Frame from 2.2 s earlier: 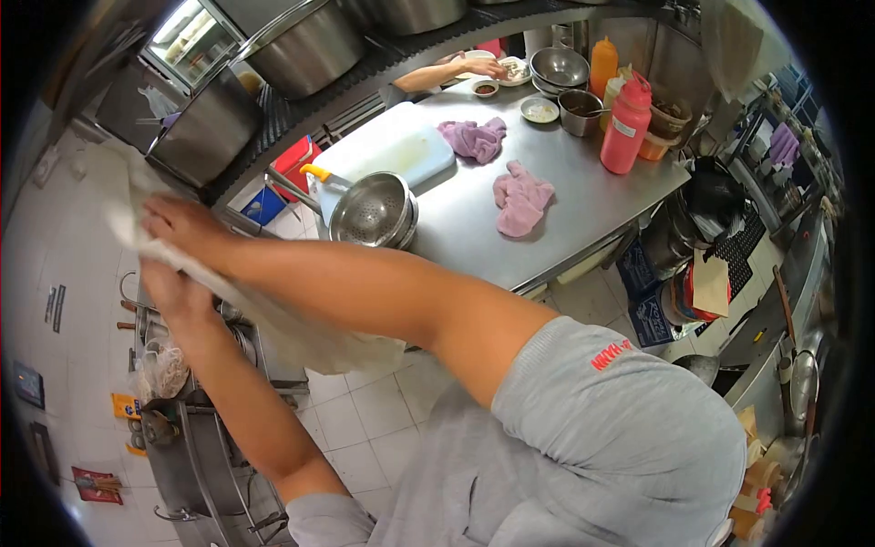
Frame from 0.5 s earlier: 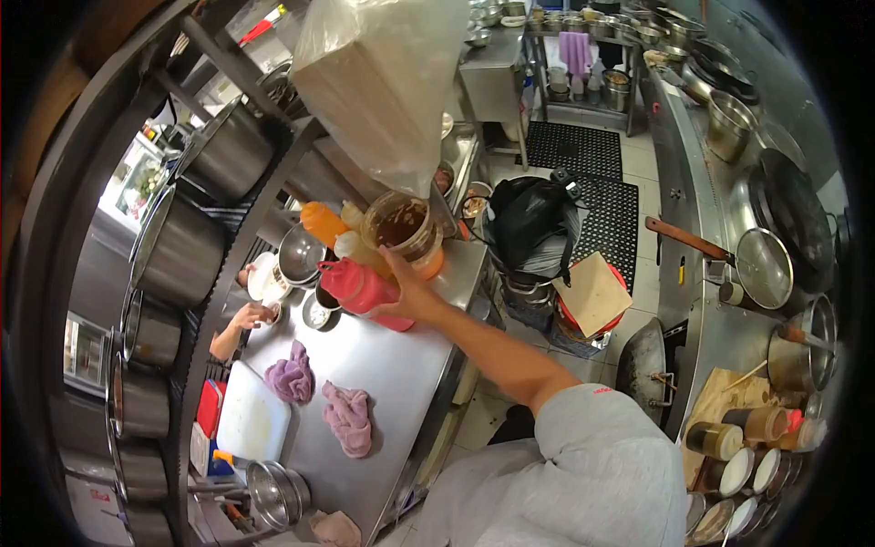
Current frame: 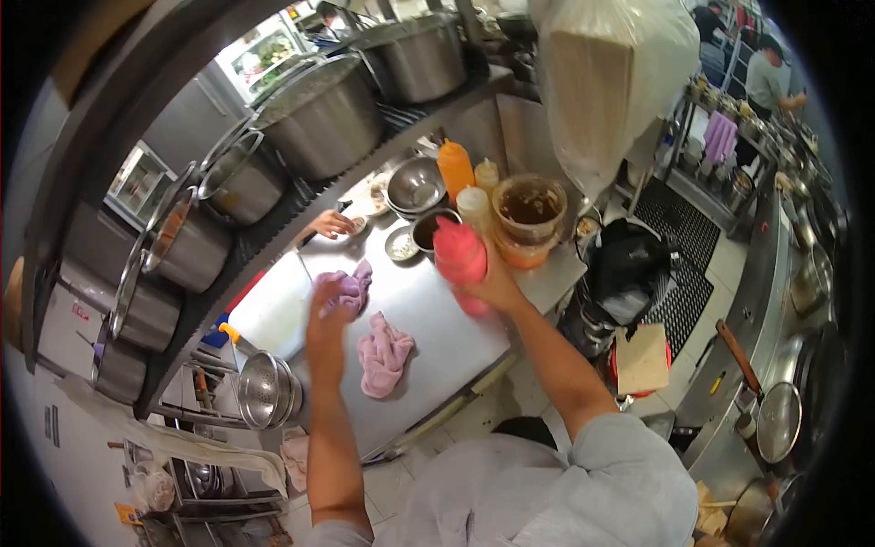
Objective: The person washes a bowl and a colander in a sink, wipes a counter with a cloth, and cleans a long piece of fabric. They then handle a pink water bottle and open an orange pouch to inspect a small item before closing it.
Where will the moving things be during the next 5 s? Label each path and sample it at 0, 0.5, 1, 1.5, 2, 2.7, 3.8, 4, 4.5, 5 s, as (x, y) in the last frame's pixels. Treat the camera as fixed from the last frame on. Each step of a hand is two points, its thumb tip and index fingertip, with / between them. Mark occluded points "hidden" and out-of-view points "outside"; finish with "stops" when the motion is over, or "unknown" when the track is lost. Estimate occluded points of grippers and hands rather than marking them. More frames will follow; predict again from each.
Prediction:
pink water bottle: (468, 276) (444, 375) (480, 356) (480, 347) (478, 343) (462, 345) stops
pink bottle lid with loop handle: (457, 246) (424, 367) (468, 347) (470, 336) (470, 329) (452, 331) (445, 331) stops
left hand: (345, 308)/(335, 284) (447, 393)/(438, 320) (459, 389)/(442, 323) (453, 376)/(430, 318) (452, 372)/(427, 321) (424, 402)/(386, 375) (343, 390)/(373, 363) (332, 367)/(363, 342) (368, 336)/(401, 313) (343, 370)/(369, 341)
right hand: (456, 290)/(476, 228) (451, 397)/(444, 330) (457, 398)/(453, 331) (451, 393)/(449, 331) (444, 390)/(454, 330) (428, 385)/(453, 331) (426, 384)/(448, 332) stops

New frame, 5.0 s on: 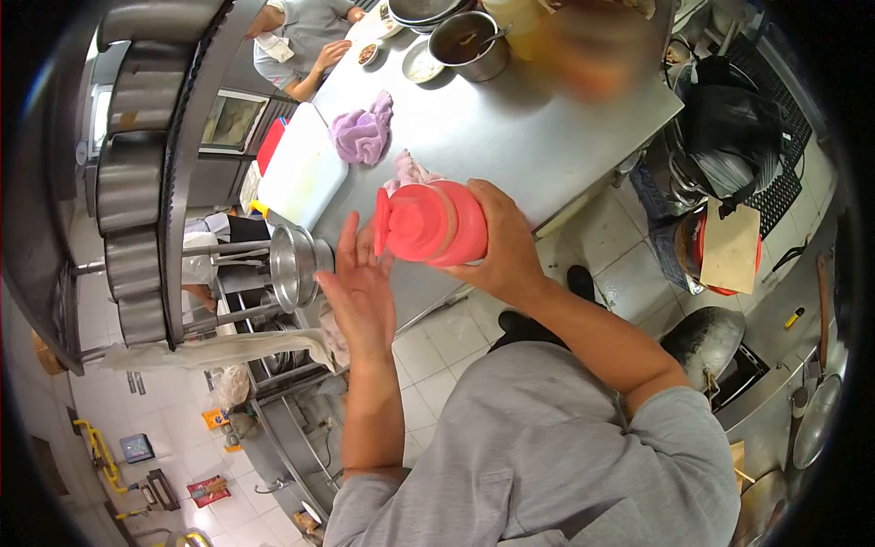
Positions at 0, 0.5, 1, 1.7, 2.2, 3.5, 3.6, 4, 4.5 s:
pink water bottle: (466, 226) (468, 225) (467, 224) (462, 219) (462, 213) (462, 218) (460, 223) (470, 383) (438, 445)
pink bottle lid with loop handle: (414, 223) (415, 223) (409, 222) (398, 212) (400, 209) (411, 216) (413, 221) (423, 383) (413, 432)
left hand: (303, 275)/(354, 211) (293, 213)/(352, 151) (321, 278)/(367, 214) (412, 226)/(365, 153) (413, 253)/(350, 185) (445, 253)/(391, 181) (444, 264)/(394, 186) (428, 414)/(399, 330) (412, 462)/(420, 412)
right hand: (442, 263)/(469, 186) (445, 259)/(470, 183) (447, 261)/(472, 182) (442, 258)/(462, 175) (445, 257)/(459, 169) (458, 269)/(456, 149) (450, 277)/(455, 164) (452, 405)/(470, 326) (427, 455)/(461, 411)

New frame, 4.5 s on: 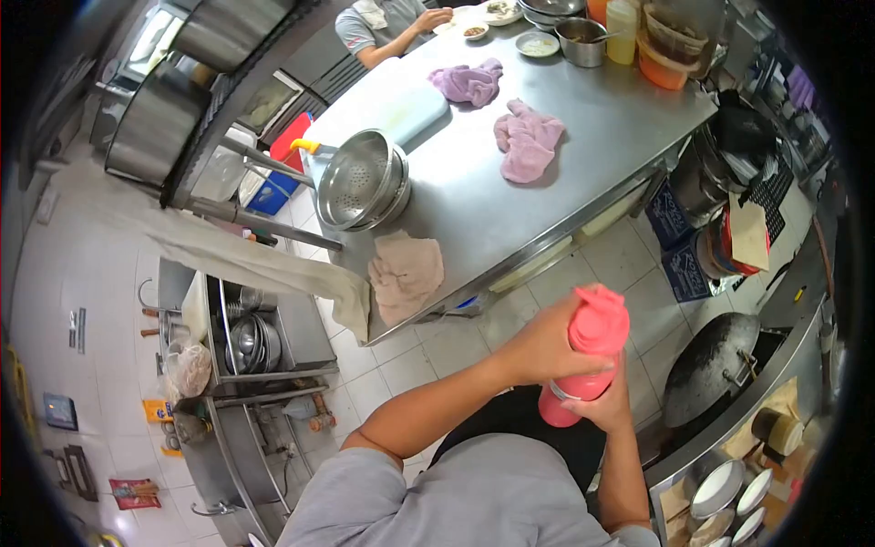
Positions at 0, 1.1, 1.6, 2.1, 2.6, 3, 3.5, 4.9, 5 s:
pink water bottle: (574, 390) (603, 414) (597, 439) (571, 429) (538, 386) (534, 397) (540, 399) (572, 399) (573, 401)
pink bottle lid with loop handle: (599, 323) (494, 372) (501, 279) (486, 243) stops
left hand: (603, 371)/(599, 296) (487, 362)/(505, 360) (512, 303)/(495, 251) (503, 257)/(473, 218) (503, 255)/(474, 219) (505, 257)/(473, 217) (505, 260)/(474, 219) (512, 260)/(485, 223) (506, 258)/(477, 220)
right hand: (561, 407)/(602, 333) (587, 432)/(652, 374) (580, 456)/(652, 401) (552, 447)/(615, 391) (513, 415)/(556, 350) (516, 417)/(565, 354) (522, 420)/(571, 356) (550, 421)/(599, 357) (551, 423)/(600, 358)

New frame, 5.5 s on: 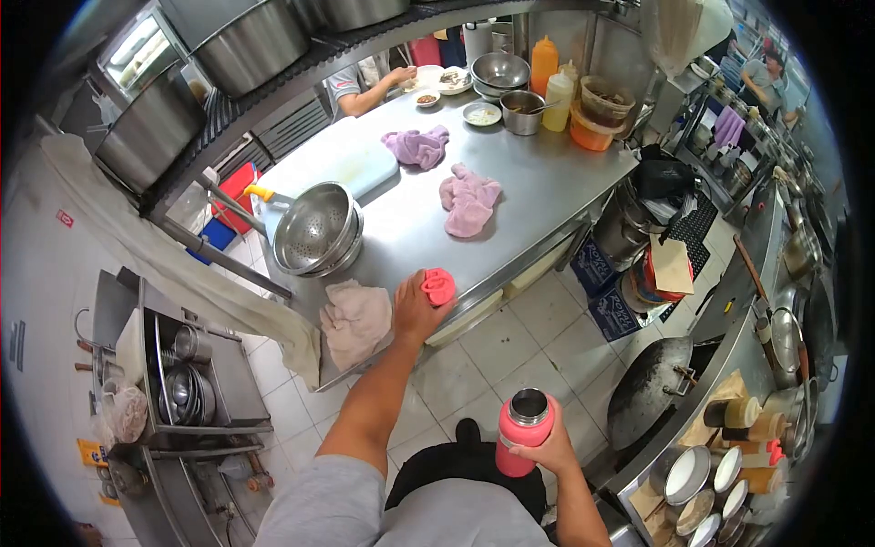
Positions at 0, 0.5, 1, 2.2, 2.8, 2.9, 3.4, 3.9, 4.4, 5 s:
pink water bottle: (522, 435) (507, 419) (499, 380) (491, 403) (505, 421) (511, 420) (551, 409) (512, 418) (601, 413) (520, 451)
right hand: (510, 453)/(542, 395) (495, 440)/(524, 384) (491, 404)/(509, 347) (482, 426)/(509, 368) (489, 441)/(520, 382) (494, 440)/(526, 379) (531, 432)/(573, 370) (491, 442)/(531, 372) (567, 457)/(654, 370) (506, 483)/(560, 413)

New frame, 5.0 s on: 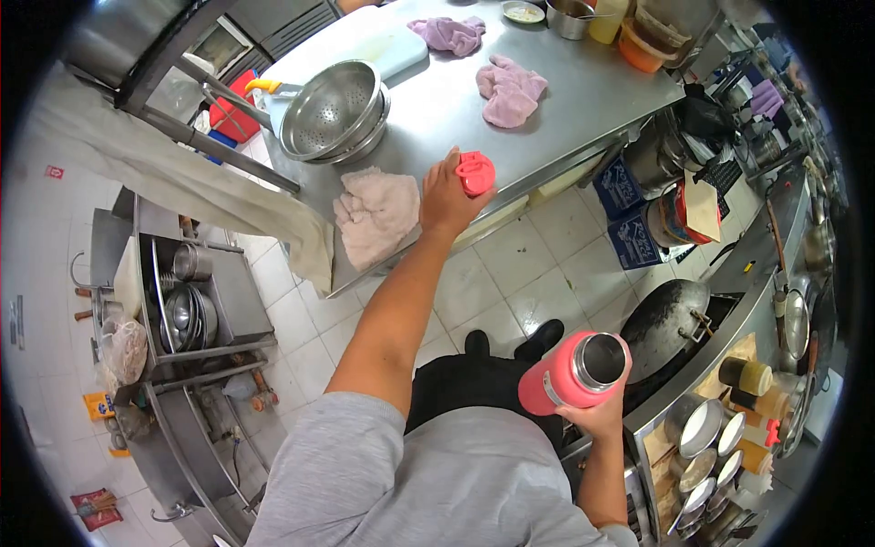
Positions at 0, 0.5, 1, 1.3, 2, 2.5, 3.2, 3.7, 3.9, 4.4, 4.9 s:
pink water bottle: (570, 376) (698, 422) hidden hidden (751, 503) hidden hidden hidden hidden hidden hidden
pink bottle lid with loop handle: (474, 174) (475, 174) (475, 183) (456, 203) (410, 230) (414, 233) stops
left hand: (494, 191)/(455, 150) (497, 192)/(461, 150) (493, 203)/(466, 160) (472, 225)/(449, 183) (433, 236)/(397, 208) (440, 247)/(409, 213) (441, 249)/(413, 218) (441, 246)/(414, 217) (441, 244)/(413, 217) (443, 247)/(421, 223) (441, 247)/(414, 219)
right hand: (555, 414)/(613, 336) (636, 474)/(754, 372) unknown

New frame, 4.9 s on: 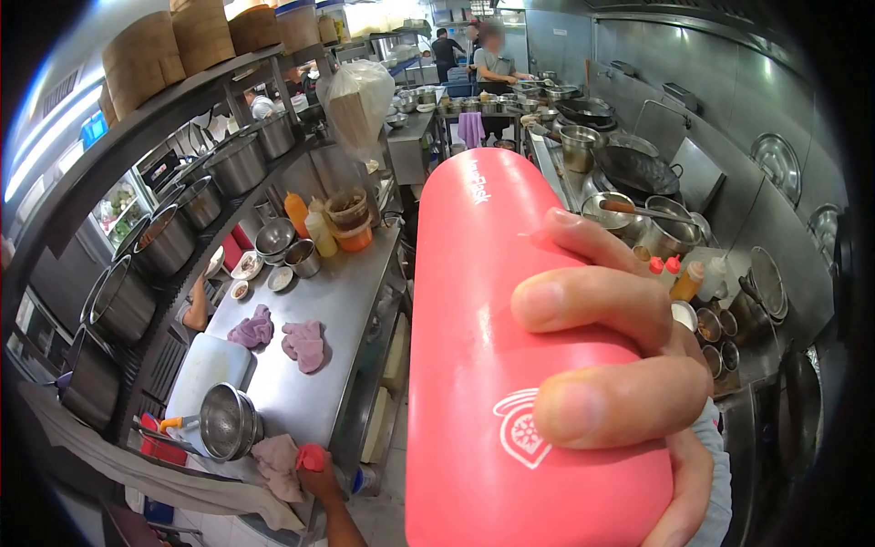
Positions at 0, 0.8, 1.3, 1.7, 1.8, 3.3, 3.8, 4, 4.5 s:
pink water bottle: (520, 362) (476, 385) (440, 401) (439, 397) (437, 399) (481, 397) (477, 433) (471, 432) (434, 390)
pink bottle lid with loop handle: (312, 458) (311, 459) (310, 458) (312, 459) (311, 458) (320, 429) (453, 392) (441, 391) (400, 375)
left hand: (329, 454)/(305, 451) (329, 456)/(304, 452) (329, 457)/(304, 452) (329, 457)/(302, 453) (330, 456)/(303, 452) (342, 433)/(319, 415) (476, 410)/(444, 369) (467, 404)/(433, 372) (413, 392)/(385, 348)
right hand: (502, 464)/(539, 489) (476, 476)/outside (428, 490)/outside (432, 477)/(442, 532) (432, 493)/outside (502, 423)/(517, 379) (476, 445)/(480, 371) (459, 437)/(464, 371) (434, 419)/(419, 357)

